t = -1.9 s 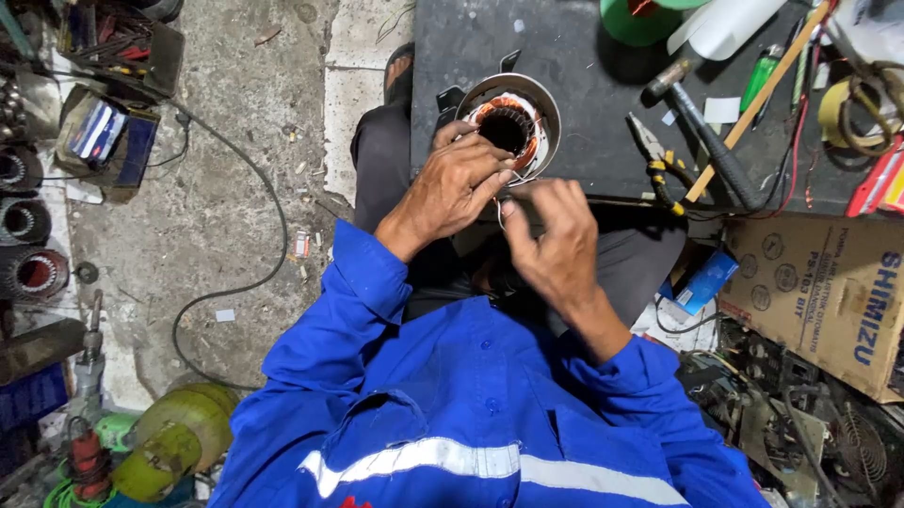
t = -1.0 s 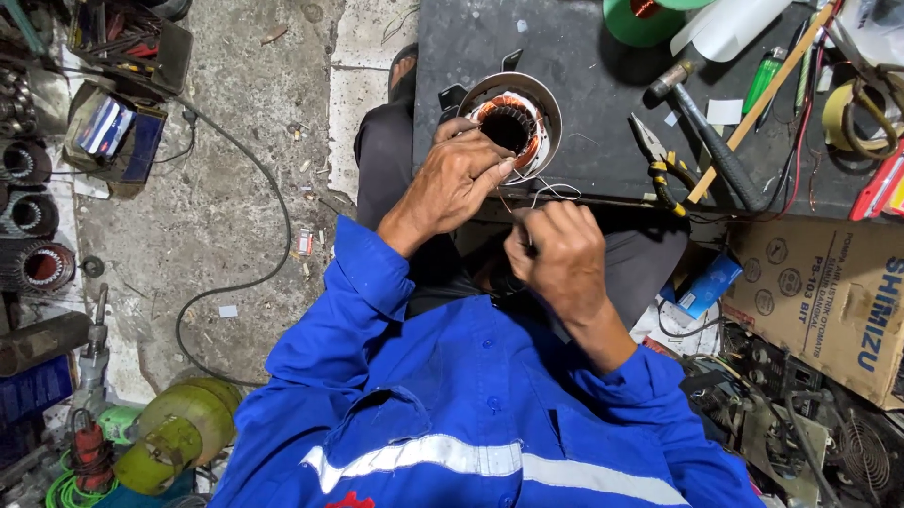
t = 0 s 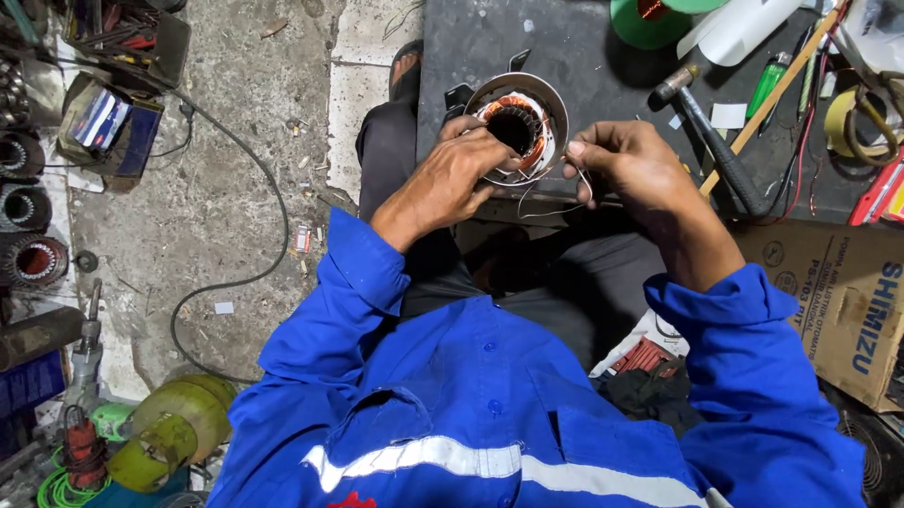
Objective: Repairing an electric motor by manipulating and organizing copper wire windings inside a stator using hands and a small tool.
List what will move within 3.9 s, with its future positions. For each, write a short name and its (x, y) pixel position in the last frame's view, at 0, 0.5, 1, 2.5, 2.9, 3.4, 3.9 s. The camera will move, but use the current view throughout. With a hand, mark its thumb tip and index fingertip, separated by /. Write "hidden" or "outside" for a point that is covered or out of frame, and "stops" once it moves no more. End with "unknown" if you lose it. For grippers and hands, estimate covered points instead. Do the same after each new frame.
motor stator with copper windings in metal housing: (516, 127) (514, 127) (513, 126) (526, 189) (526, 187) (524, 176) (519, 129)
white binding string: (537, 212) (534, 212) (534, 175) (535, 228) (538, 228) (536, 217) (532, 170)
small copper wire needle: (576, 168) (549, 167) (545, 166) (553, 233) (553, 229) (541, 219) (527, 164)
left hand: (503, 195)/(507, 173) (506, 193)/(504, 173) (513, 187)/(512, 169) (509, 229)/(522, 219) (508, 227)/(522, 217) (510, 217)/(524, 207) (510, 182)/(518, 173)
right hand: (568, 148)/(568, 161) (551, 146)/(549, 144) (550, 156)/(554, 154) (567, 225)/(568, 225) (567, 223)/(568, 223) (544, 231)/(539, 230) (535, 177)/(533, 168)

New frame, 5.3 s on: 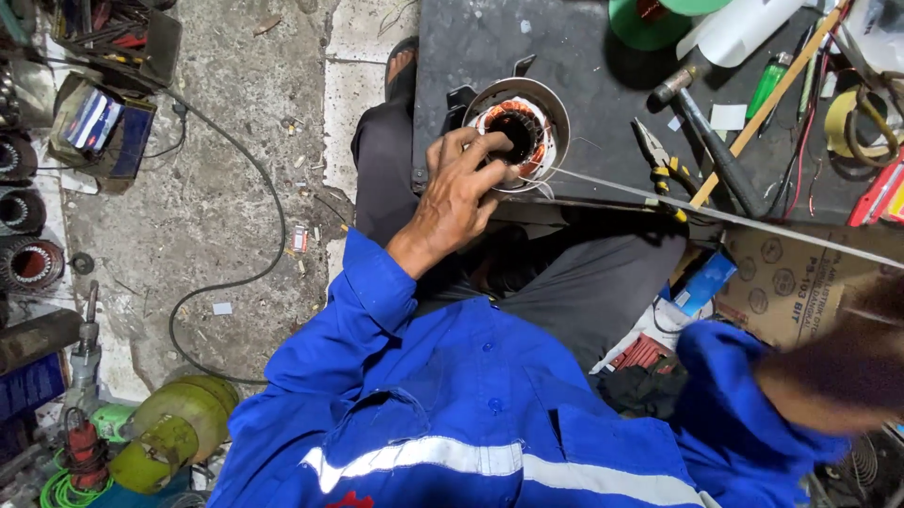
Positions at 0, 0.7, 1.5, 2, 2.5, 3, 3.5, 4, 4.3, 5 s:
white binding string: (692, 207) (549, 174) (550, 203) (558, 87) (550, 62) (549, 53) (548, 50) (550, 45) (590, 75) (602, 166)
small hammer with black handle: (708, 137) (708, 137) (708, 137) (708, 137) (695, 121) (648, 186) (575, 195) (582, 184) (720, 87) (576, 149)
left hand: (510, 194)/(511, 179) (509, 197)/(508, 183) (522, 196)/(530, 175) (546, 74)/(552, 77) (546, 26)/(546, 39) (549, 25)/(548, 35) (549, 21)/(546, 35) (549, 15)/(542, 34) (607, 138)/(603, 147) (577, 221)/(575, 228)
right hand: (885, 169)/(889, 165) (542, 191)/(555, 160) (563, 212)/(561, 228) (631, 88)/(653, 38) (709, 149)/(725, 142) (656, 206)/(649, 189) (630, 214)/(579, 189) (629, 205)/(590, 179) (713, 172)/(739, 121) (634, 211)/(593, 151)

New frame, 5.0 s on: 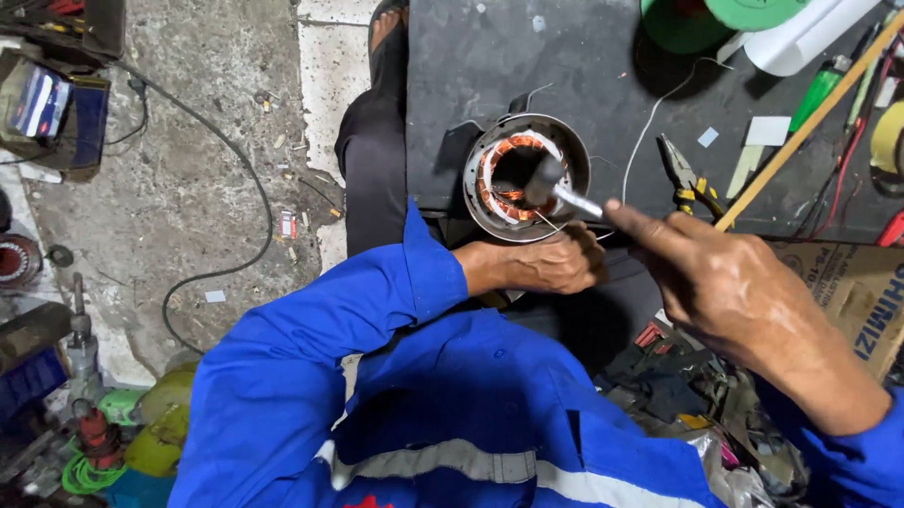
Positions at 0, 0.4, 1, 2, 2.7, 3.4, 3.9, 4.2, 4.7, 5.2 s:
white binding string: (621, 198) (627, 189) (638, 174) (627, 169) (640, 146) (664, 157) (538, 164) (532, 168) stops
small hammer with black handle: (600, 212) (573, 227) (597, 285) (592, 336) (582, 351) (673, 251) (628, 270) stops
long wooden stick: (811, 124) (811, 124) (811, 124) (811, 124) (811, 124) (811, 124) (810, 135) (852, 231) (664, 372) (659, 340)
left hand: (591, 259)/(588, 264) (583, 264)/(576, 272) (607, 265)/(593, 269) (565, 236)/(557, 245) (571, 227)/(562, 232) (626, 174)/(641, 170) (590, 79)/(577, 91) (584, 76)/(575, 90) (588, 79)/(580, 94) (587, 87)/(577, 101)
right hand: (660, 267)/(616, 197) (600, 267)/(588, 214) (593, 275)/(574, 232) (583, 249)/(565, 213) (598, 236)/(570, 208) (624, 185)/(639, 157) (784, 153)/(813, 138) (825, 214)/(834, 217) (540, 286)/(552, 287) (544, 273)/(553, 279)

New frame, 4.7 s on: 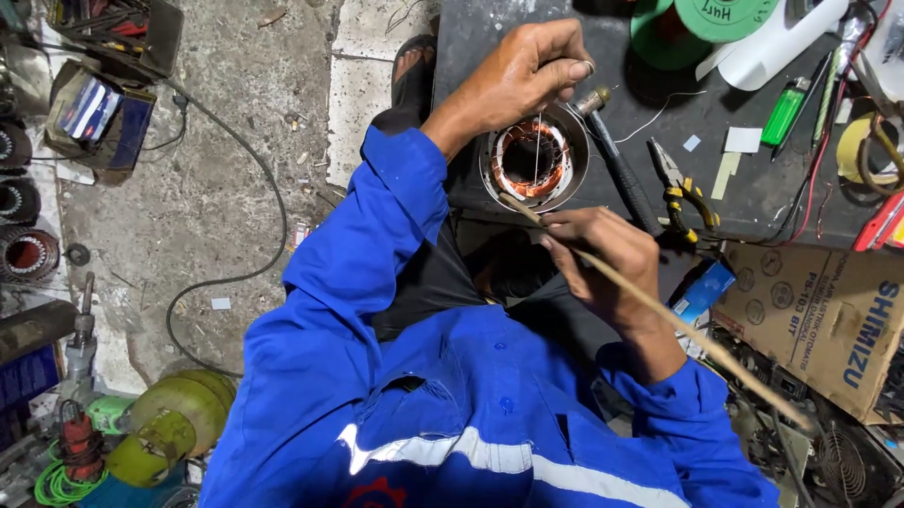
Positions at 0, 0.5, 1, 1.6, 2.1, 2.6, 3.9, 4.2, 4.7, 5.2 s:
white binding string: (538, 144) (537, 145) (535, 143) (536, 148) (532, 153) (531, 155) (533, 161) (530, 145) (537, 135) (604, 139)
long wooden stick: (653, 305) (647, 282) (622, 335) (670, 179) (609, 35) (617, 18) (610, 31) (675, 126) (689, 142) (653, 119)
left hand: (586, 64)/(579, 77) (585, 71)/(577, 82) (583, 69)/(575, 81) (578, 56)/(572, 63) (571, 62)/(564, 60) (570, 67)/(560, 58) (547, 73)/(560, 56) (563, 62)/(556, 61) (570, 57)/(566, 61) (627, 172)/(624, 155)
right hand: (543, 238)/(554, 238) (547, 230)/(554, 235) (541, 244)/(540, 264) (580, 154)/(595, 146) (524, 89)/(517, 103) (523, 72)/(526, 97) (512, 81)/(520, 113) (548, 125)/(545, 148) (662, 135)/(682, 163) (657, 155)/(667, 146)

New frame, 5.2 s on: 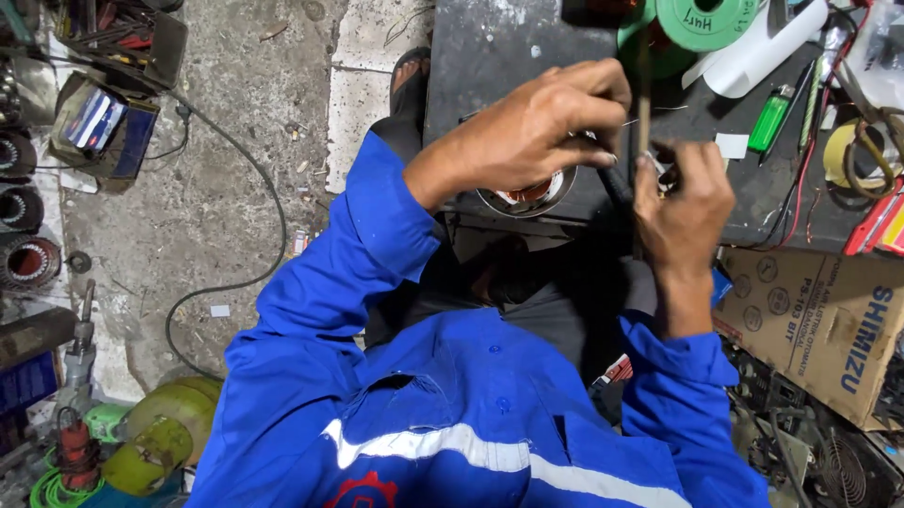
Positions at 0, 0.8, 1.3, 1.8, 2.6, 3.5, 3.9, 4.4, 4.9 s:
motor stator with copper windings in metal housing: (524, 167) (523, 155) (521, 157) (523, 160) (519, 150) stops
white binding string: (593, 138) (599, 214) (606, 227) (627, 234) (566, 220) (515, 207) (516, 204) (517, 202) (521, 198)
small copper wire needle: (659, 96) (659, 96) (659, 96) hidden hidden hidden (611, 211) (616, 222) (528, 203)
left hand: (616, 170)/(613, 154) (534, 200)/(528, 192) (528, 197)/(526, 191) (553, 239)/(535, 194) (521, 210)/(519, 194) (516, 209)/(511, 193) (520, 208)/(515, 191) (519, 222)/(515, 197) (517, 185)/(506, 188)
right hand: (648, 156)/(658, 147) (646, 217)/(618, 213) (678, 250)/(650, 247) (751, 277)/(727, 272) (614, 200)/(625, 177) (596, 204)/(589, 201) (616, 225)/(611, 217) (605, 241)/(599, 229) (531, 221)/(513, 208)

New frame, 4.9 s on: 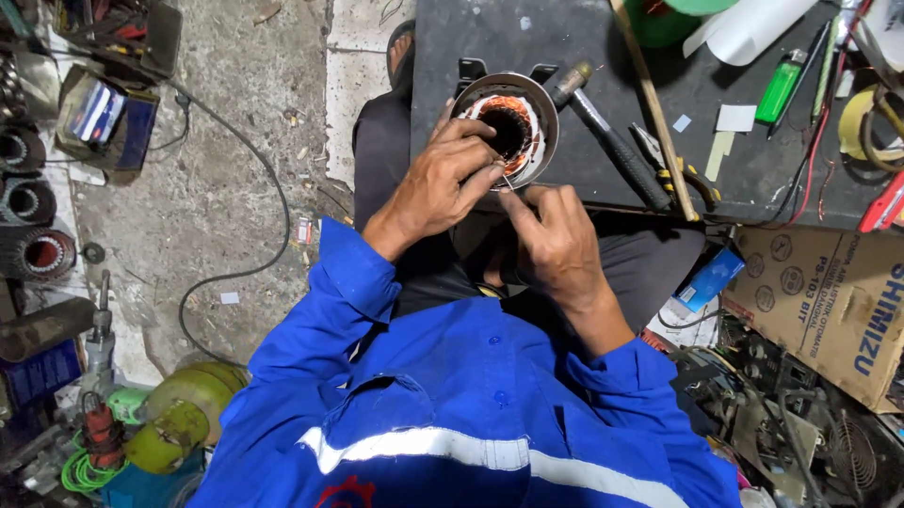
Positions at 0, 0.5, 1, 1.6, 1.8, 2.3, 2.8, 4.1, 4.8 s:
motor stator with copper windings in metal housing: (503, 130) (500, 130) (502, 131) (500, 131) (498, 129) (507, 156) (526, 189) (522, 186) (514, 175)
white binding string: (508, 183) (512, 194) (519, 187) (537, 181) (532, 184) (523, 203) (524, 223) (521, 228) (522, 219)
small copper wire needle: (506, 189) (520, 220) (560, 176) (603, 175) (559, 179) (542, 187) (539, 223) (534, 235) (533, 235)
left hand: (502, 170)/(493, 173) (499, 166)/(489, 175) (507, 200)/(499, 171) (503, 187)/(500, 171) (501, 179)/(495, 169) (506, 203)/(508, 196) (512, 218)/(513, 217) (514, 219)/(517, 216) (509, 218)/(511, 209)
right hand: (519, 208)/(500, 194) (532, 223)/(533, 218) (586, 171)/(580, 176) (625, 173)/(623, 180) (572, 172)/(575, 180) (557, 183)/(556, 181) (555, 217)/(549, 217) (539, 240)/(541, 223) (540, 233)/(533, 239)

